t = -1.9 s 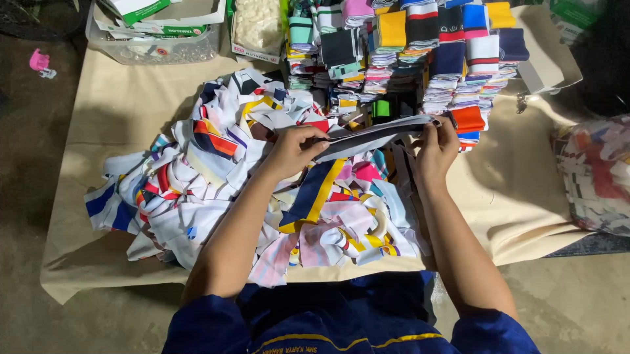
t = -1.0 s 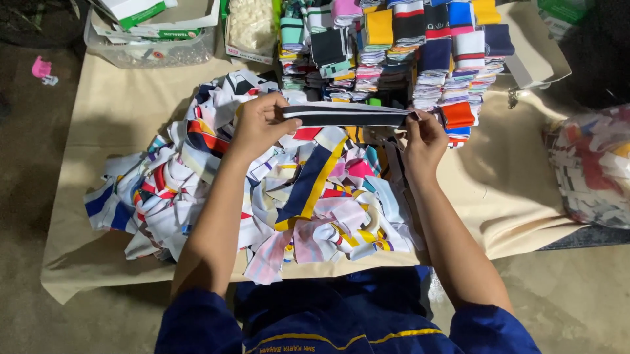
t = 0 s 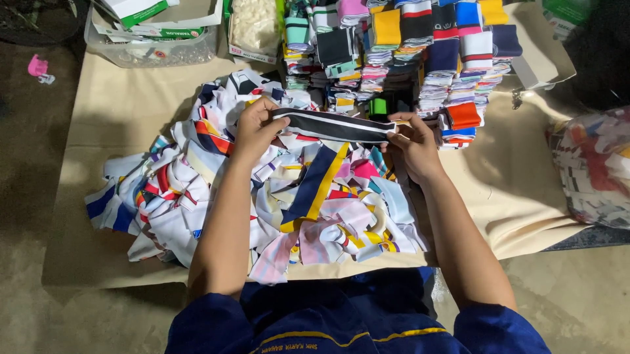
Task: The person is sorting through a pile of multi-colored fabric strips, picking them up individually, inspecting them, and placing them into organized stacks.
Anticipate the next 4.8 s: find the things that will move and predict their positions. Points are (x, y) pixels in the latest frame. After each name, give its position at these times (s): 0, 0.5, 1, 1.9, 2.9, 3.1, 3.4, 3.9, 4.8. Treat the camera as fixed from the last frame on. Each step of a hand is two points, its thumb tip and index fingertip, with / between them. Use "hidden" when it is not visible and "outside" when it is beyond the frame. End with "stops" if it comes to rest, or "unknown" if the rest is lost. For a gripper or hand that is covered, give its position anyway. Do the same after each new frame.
black fabric strip with white stripe: (333, 127) (333, 129) (349, 132) (296, 127) (318, 131) (314, 136) (310, 135) (314, 142) (321, 136)
left hand: (287, 118)/(282, 115) (284, 116)/(281, 114) (294, 133)/(299, 123) (288, 125)/(294, 119) (296, 126)/(301, 124) (297, 131)/(295, 130) (295, 135)/(291, 134) (304, 140)/(302, 146) (312, 140)/(307, 131)
right hand: (389, 134)/(390, 116) (390, 135)/(389, 127) (411, 125)/(412, 120) (297, 127)/(297, 123) (343, 124)/(339, 120) (332, 139)/(332, 132) (322, 134)/(339, 146) (318, 145)/(314, 138) (324, 144)/(322, 138)

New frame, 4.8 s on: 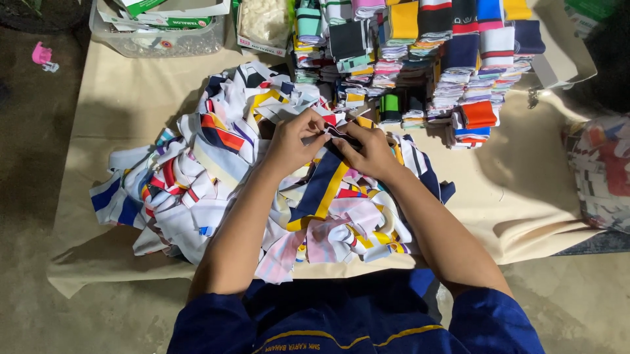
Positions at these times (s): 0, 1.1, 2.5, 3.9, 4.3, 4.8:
left hand: (326, 137)/(322, 128) (322, 129)/(319, 130) (320, 128)/(332, 120) (325, 135)/(337, 133) (321, 123)/(327, 112) (332, 146)/(341, 131)
right hand: (338, 142)/(336, 136) (350, 137)/(344, 127) (362, 128)/(360, 121) (339, 149)/(328, 113) (338, 138)/(343, 153) (349, 122)/(343, 113)

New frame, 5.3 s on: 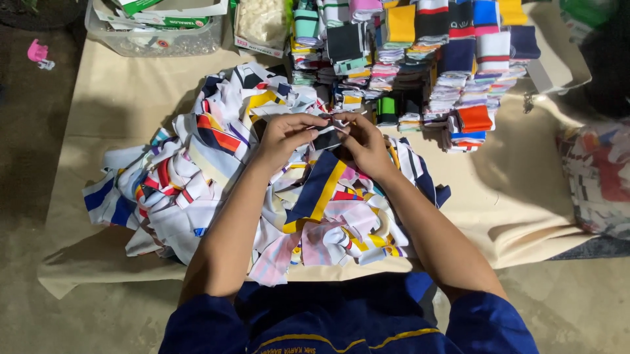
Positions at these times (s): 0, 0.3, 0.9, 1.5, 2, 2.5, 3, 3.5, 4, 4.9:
black fabric strip with white stripe: (328, 137) (338, 128) (331, 150) (330, 141) (329, 146) (330, 144) (328, 143) (332, 141) stops
left hand: (319, 133)/(326, 123) (321, 136)/(328, 129) (325, 142)/(333, 140) (322, 139)/(333, 135) (325, 147)/(333, 144) (323, 142)/(330, 140) (321, 141)/(331, 140) (325, 143)/(329, 141) (327, 139)/(339, 134) (327, 139)/(333, 141)
right hand: (339, 133)/(334, 116) (344, 124)/(347, 116) (339, 136)/(338, 133) (336, 141)/(332, 123) (331, 148)/(335, 141) (335, 149)/(334, 141) (334, 151)/(333, 142) (339, 144)/(337, 141) (338, 149)/(334, 137) (334, 146)/(338, 135)

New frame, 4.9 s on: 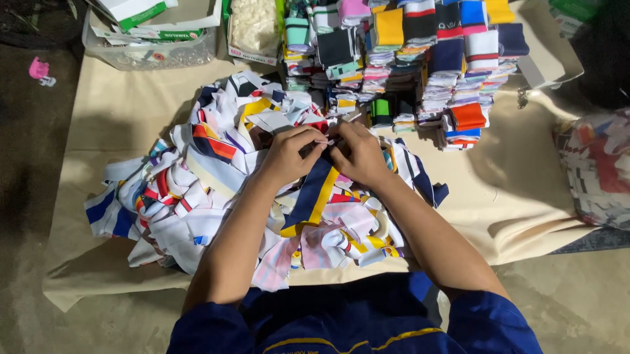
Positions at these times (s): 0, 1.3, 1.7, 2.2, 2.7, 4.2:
left hand: (322, 142)/(328, 143) (324, 143)/(330, 134) (324, 146)/(328, 141) (321, 141)/(327, 135) (328, 146)/(330, 138) (316, 142)/(316, 133)
right hand: (330, 148)/(333, 138) (338, 146)/(332, 135) (335, 146)/(330, 136) (343, 136)/(337, 131) (338, 132)/(331, 124) (337, 140)/(324, 133)

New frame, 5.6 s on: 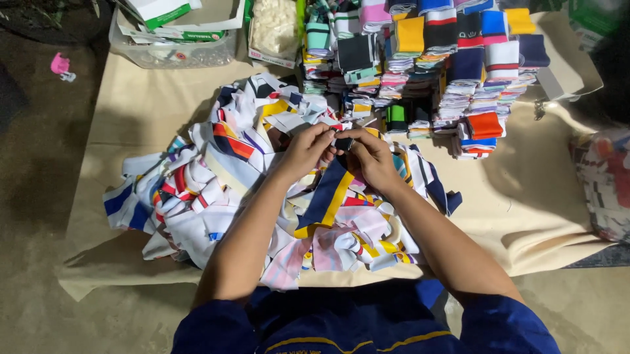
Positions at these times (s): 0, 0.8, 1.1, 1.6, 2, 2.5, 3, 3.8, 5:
black fabric strip with white stripe: (344, 144) (342, 136) (339, 134) (341, 135) (380, 127) (422, 110) stops
left hand: (333, 134)/(338, 139) (337, 140)/(334, 145) (339, 138)/(336, 141) (344, 144)/(340, 143) (384, 134)/(378, 126) (430, 106)/(422, 103) (428, 102)/(414, 112) (374, 257)/(390, 233) (344, 163)/(356, 159)
right hand: (355, 145)/(340, 136) (340, 145)/(340, 147) (337, 147)/(336, 148) (405, 171)/(401, 158) (429, 206)/(423, 203) (427, 204)/(421, 204) (428, 205)/(423, 205) (420, 202)/(414, 201) (374, 157)/(368, 154)

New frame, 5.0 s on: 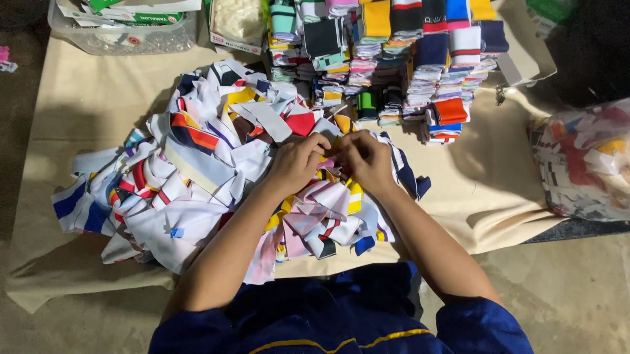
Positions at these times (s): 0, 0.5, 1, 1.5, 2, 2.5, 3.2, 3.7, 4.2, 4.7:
pale grey fabric strip with dark stripe: (228, 76) (228, 76) (228, 76) (228, 76) (245, 72) (321, 138) (338, 129) (338, 131) (327, 143) (356, 127)
left hand: (316, 152)/(327, 148) (322, 132)/(328, 128) (298, 116)/(283, 132) (219, 63)/(210, 56) (249, 77)/(247, 73) (328, 152)/(338, 146) (320, 138)/(317, 129) (316, 139)/(317, 133) (316, 145)/(315, 139) (293, 130)/(292, 126)
right hand: (344, 145)/(338, 143) (372, 133)/(365, 132) (351, 144)/(361, 129) (338, 154)/(338, 147) (340, 155)/(341, 147) (343, 156)/(347, 122) (405, 124)/(398, 120) (389, 112)/(395, 107) (353, 149)/(338, 133) (426, 129)/(427, 111)

